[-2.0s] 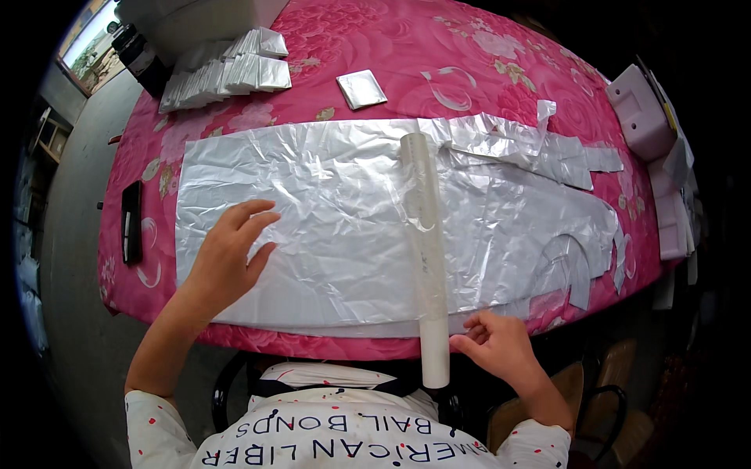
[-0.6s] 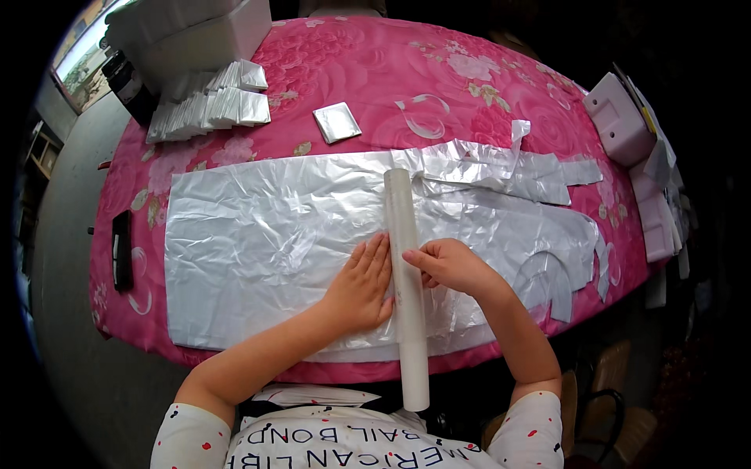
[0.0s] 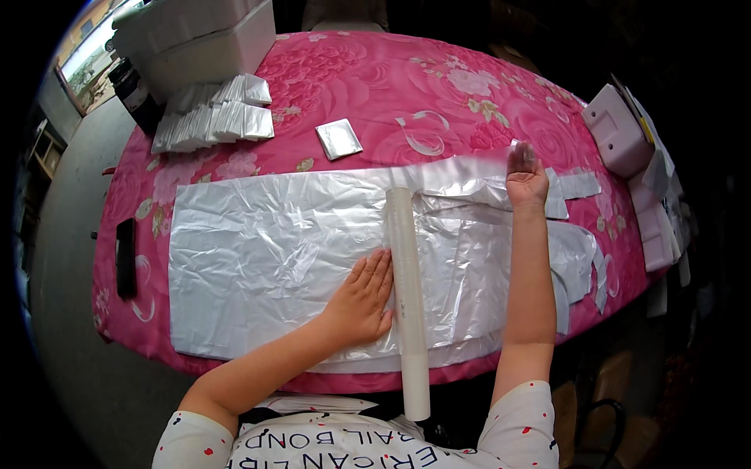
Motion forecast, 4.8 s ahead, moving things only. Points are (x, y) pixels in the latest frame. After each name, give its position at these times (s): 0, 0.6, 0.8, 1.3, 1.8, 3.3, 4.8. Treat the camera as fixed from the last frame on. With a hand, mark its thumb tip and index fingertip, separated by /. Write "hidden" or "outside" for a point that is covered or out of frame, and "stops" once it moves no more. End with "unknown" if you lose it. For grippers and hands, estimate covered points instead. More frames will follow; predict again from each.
white plastic tube: (407, 295) (407, 295) (407, 295) (406, 298) (398, 300) (194, 292) (249, 289)
thin translucent plastic apron: (346, 252) (310, 254) (304, 254) (288, 260) (288, 260) (186, 256) (248, 266)
left hand: (390, 311)/(390, 263) (387, 306)/(389, 262) (396, 309)/(399, 262) (376, 218)/(376, 191) (332, 185)/(357, 195) (211, 407)/(225, 379) (248, 406)/(271, 388)
right hand: (536, 158)/(527, 145) (221, 246)/(222, 213) (181, 306)/(188, 272) (409, 307)/(409, 274) (399, 330)/(392, 287) (175, 284)/(185, 249) (221, 311)/(226, 282)

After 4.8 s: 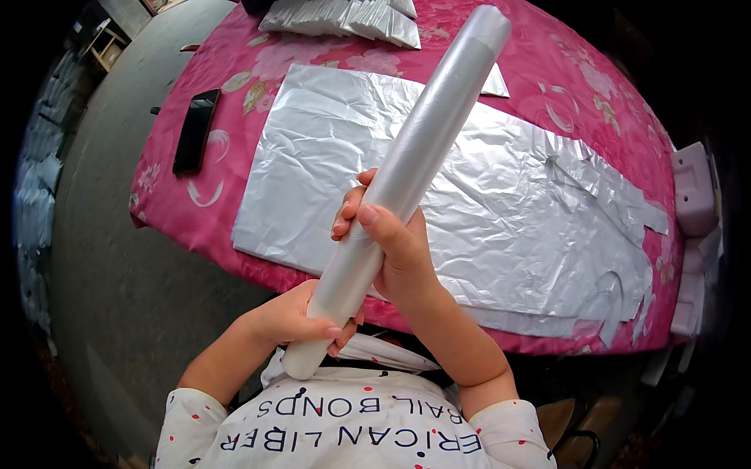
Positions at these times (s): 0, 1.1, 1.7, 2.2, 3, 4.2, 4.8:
white plastic tube: (393, 190) (352, 276) (356, 342) (425, 213) (530, 159) (453, 141) (453, 141)
thin translucent plastic apron: (408, 162) (375, 252) (473, 207) (440, 190) (431, 200) (419, 232) (432, 192)
left hand: (342, 337)/(362, 316) (314, 327)/(325, 333) (274, 358)/(280, 338) (399, 320)/(418, 265) (389, 340)/(421, 292) (379, 326)/(409, 303) (415, 238)/(417, 184)
right hand: (365, 206)/(359, 174) (438, 181)/(439, 190) (548, 151)/(544, 155) (476, 142)/(479, 152) (540, 208)/(548, 175) (427, 293)/(406, 260) (439, 221)/(440, 228)

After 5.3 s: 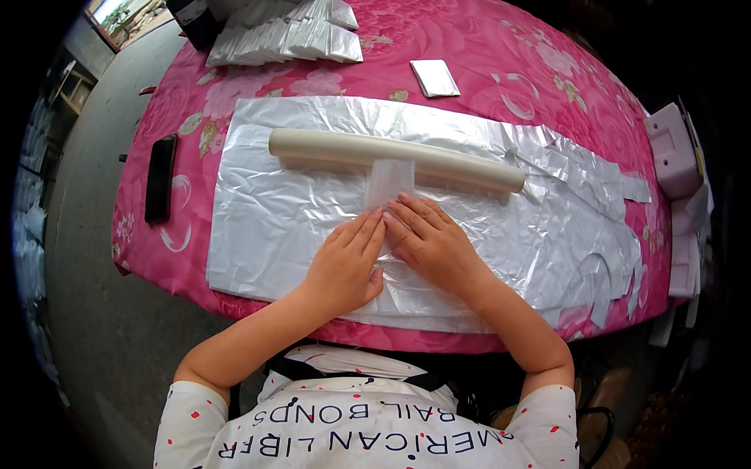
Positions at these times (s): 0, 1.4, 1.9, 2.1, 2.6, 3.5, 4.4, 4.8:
white plastic tube: (399, 156) (399, 156) (399, 156) (399, 156) (399, 156) (414, 173) (479, 248) (488, 251)
thin translucent plastic apron: (388, 209) (392, 226) (381, 228) (375, 225) (304, 338) (445, 77) stops
thin translucent plastic apron: (452, 211) (452, 211) (452, 211) (452, 211) (452, 211) (452, 211) (497, 222) (560, 236)
left hand: (378, 270)/(382, 221) (398, 261)/(389, 197) (384, 281)/(361, 213) (325, 329)/(338, 314) (299, 355)/(299, 347) (321, 322)/(326, 302) (486, 301)/(500, 247) (507, 292)/(512, 242)
right hand: (401, 251)/(391, 211) (399, 233)/(408, 244) (414, 248)/(421, 232) (353, 243)/(352, 199) (307, 336)/(299, 324) (448, 196)/(450, 167) (604, 251)/(606, 245) (548, 276)/(550, 272)

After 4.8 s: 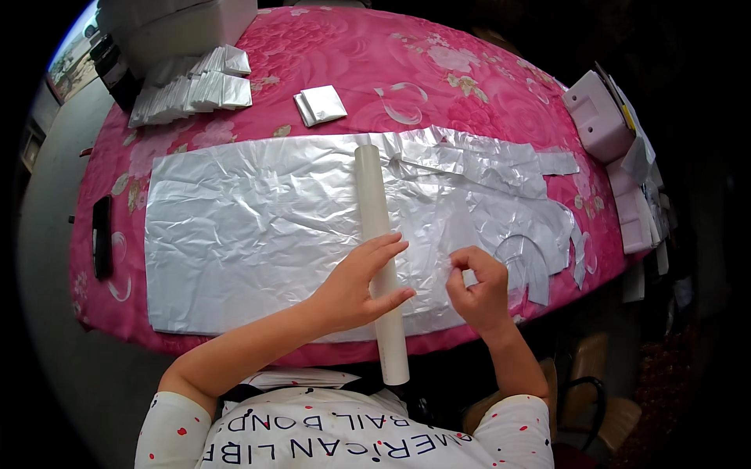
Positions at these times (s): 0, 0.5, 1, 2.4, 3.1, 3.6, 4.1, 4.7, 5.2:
thin translucent plastic apron: (399, 229) (313, 253) (323, 250) (328, 219) (322, 221) (285, 222) (266, 232) (293, 222) (274, 230)
left hand: (408, 294)/(406, 245) (332, 308)/(331, 288) (328, 298)/(324, 289) (369, 275)/(366, 228) (367, 277)/(362, 228) (372, 278)/(368, 228) (367, 267)/(366, 214) (362, 233)/(345, 187) (354, 214)/(359, 179)
right hand: (454, 270)/(454, 266) (350, 345)/(346, 312) (463, 256)/(466, 253) (391, 359)/(406, 355) (464, 128)/(454, 119) (182, 259)/(175, 234) (409, 179)/(392, 144) (510, 144)/(517, 141) (388, 314)/(375, 270)

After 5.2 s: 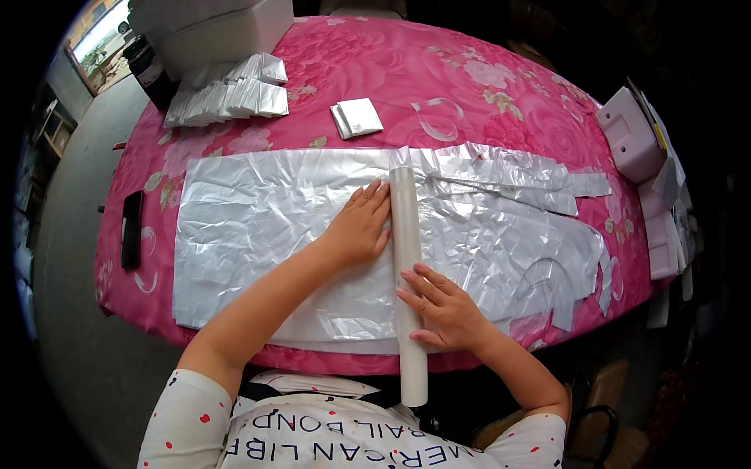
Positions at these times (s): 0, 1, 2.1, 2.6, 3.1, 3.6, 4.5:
white plastic tube: (408, 281) (221, 278) (208, 238) (210, 270) (234, 265) (255, 333) (263, 333)
thin translucent plastic apron: (305, 240) (228, 243) (214, 210) (212, 228) (238, 225) (267, 300) (263, 302)
left hand: (385, 227)/(391, 194) (179, 338)/(174, 313) (232, 355)/(230, 332) (237, 378)/(247, 357) (225, 330)/(242, 318) (234, 376)/(253, 384) (247, 389)/(249, 380)
right hand: (410, 329)/(401, 285) (225, 318)/(204, 282) (175, 235)/(201, 198) (184, 253)/(198, 214) (200, 288)/(221, 259) (335, 187)/(337, 183) (305, 205)/(309, 219)

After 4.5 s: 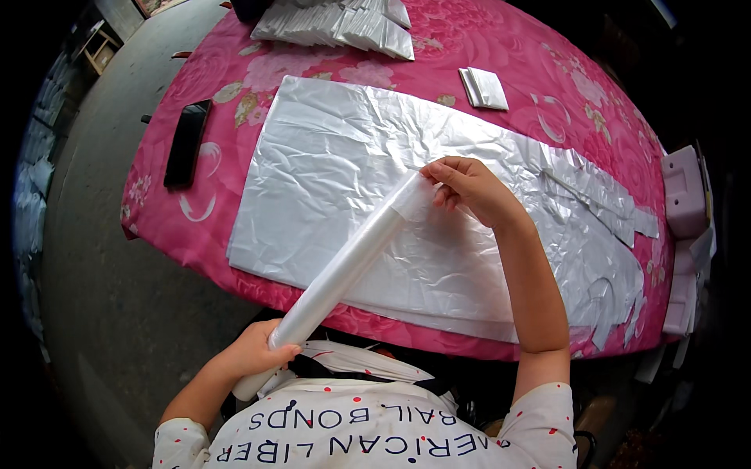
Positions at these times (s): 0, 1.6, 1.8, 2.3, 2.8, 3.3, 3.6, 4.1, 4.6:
white plastic tube: (327, 290) (391, 227) (391, 227) (429, 207) (425, 269) (426, 122) stops
thin translucent plastic apron: (350, 258) (419, 204) (421, 204) (404, 230) (401, 224) (404, 219) (401, 229) (402, 244) (411, 200)
left hand: (299, 352)/(299, 340) (362, 340)/(389, 281) (367, 349)/(395, 291) (386, 351)/(403, 298) (382, 336)/(411, 309) (385, 338)/(412, 317) (364, 326)/(392, 313) (374, 285)/(398, 257) (402, 261)/(405, 204)
right hand: (430, 163)/(424, 178) (461, 148)/(463, 154) (474, 136)/(477, 138) (470, 238)/(466, 204) (472, 282)/(457, 253) (454, 143)/(443, 116) (434, 229)/(408, 198) (418, 281)/(408, 257) (420, 218)/(425, 240)

